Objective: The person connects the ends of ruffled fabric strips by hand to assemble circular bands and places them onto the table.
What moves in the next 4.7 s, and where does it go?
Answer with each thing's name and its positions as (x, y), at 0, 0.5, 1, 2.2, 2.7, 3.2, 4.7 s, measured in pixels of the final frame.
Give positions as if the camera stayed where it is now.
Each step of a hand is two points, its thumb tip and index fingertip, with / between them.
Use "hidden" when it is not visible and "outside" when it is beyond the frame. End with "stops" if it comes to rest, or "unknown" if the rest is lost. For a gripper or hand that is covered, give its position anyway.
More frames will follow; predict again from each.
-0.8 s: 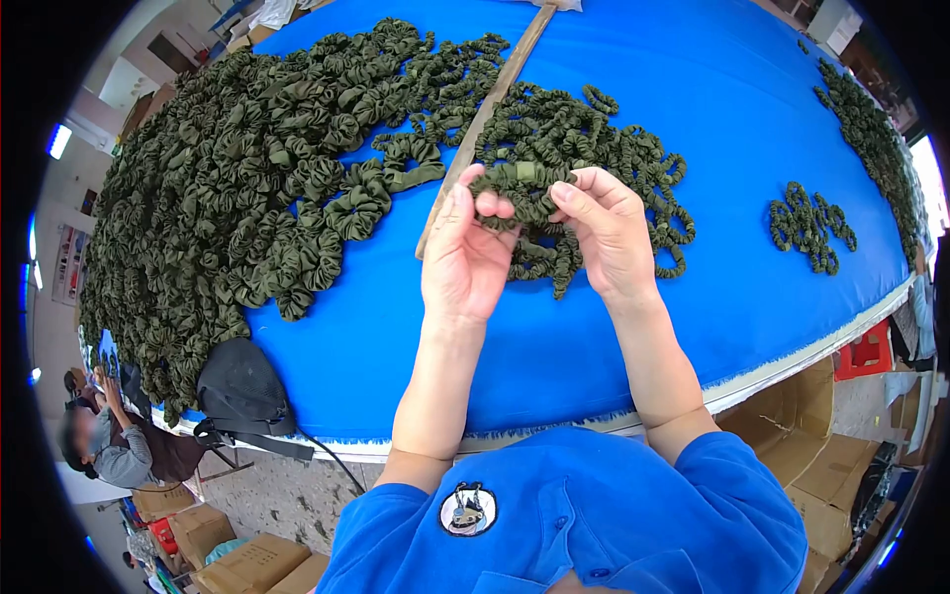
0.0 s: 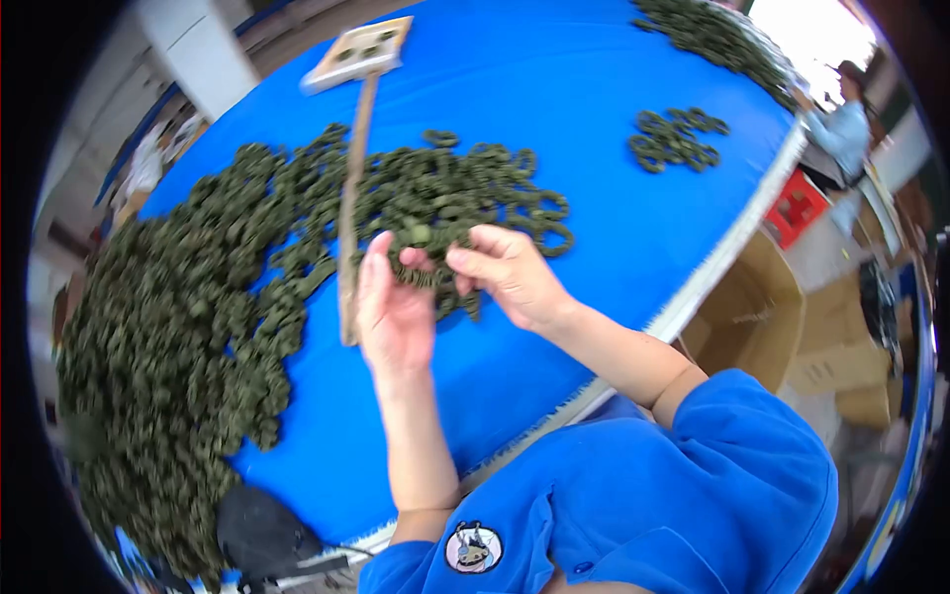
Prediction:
dark green ruffled fabric band: (554, 239) (554, 239) (554, 239) (547, 239) (445, 224) (405, 232) (411, 259)
left hand: (372, 258)/(381, 233) (306, 285)/(307, 263) (311, 288)/(311, 268) (213, 380)/(205, 360) (374, 271)/(366, 246) (373, 267)/(373, 242) (394, 265)/(383, 250)
right hand: (470, 249)/(470, 251) (631, 211)/(631, 208) (631, 171)/(679, 153) (557, 256)/(555, 244) (485, 205)/(467, 201) (435, 202)/(418, 210) (415, 234)/(408, 234)

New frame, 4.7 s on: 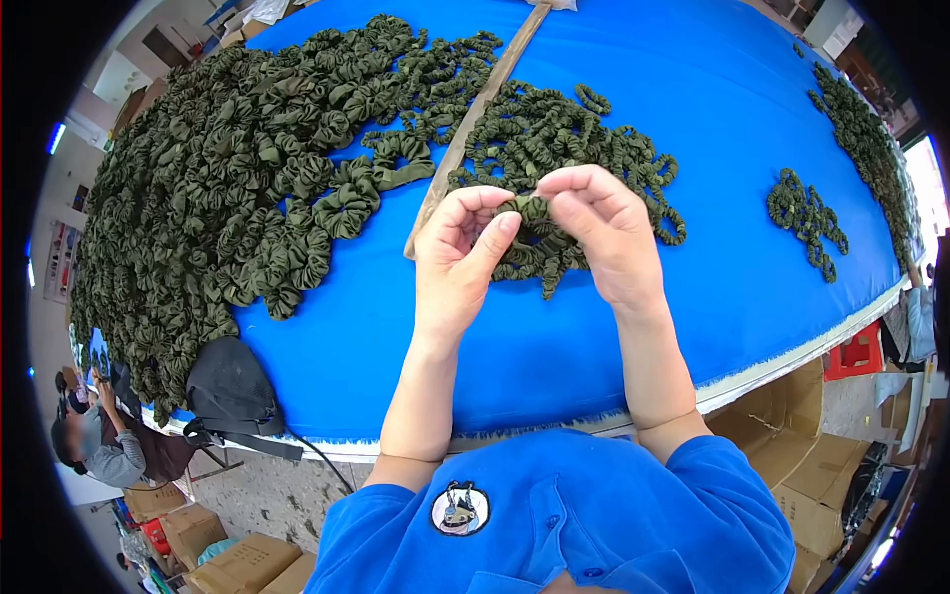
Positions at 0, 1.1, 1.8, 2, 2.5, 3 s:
dark green ruffled fabric band: (530, 223) (503, 241) (528, 244) (506, 242) (500, 246) (513, 244)
left hand: (509, 221)/(504, 197) (467, 216)/(470, 192) (492, 225)/(493, 198) (457, 218)/(458, 191) (463, 219)/(467, 194) (493, 224)/(498, 199)
right hand: (548, 199)/(539, 194) (523, 246)/(538, 247) (555, 243)/(542, 221) (557, 238)/(540, 214) (521, 259)/(513, 246) (527, 253)/(527, 249)

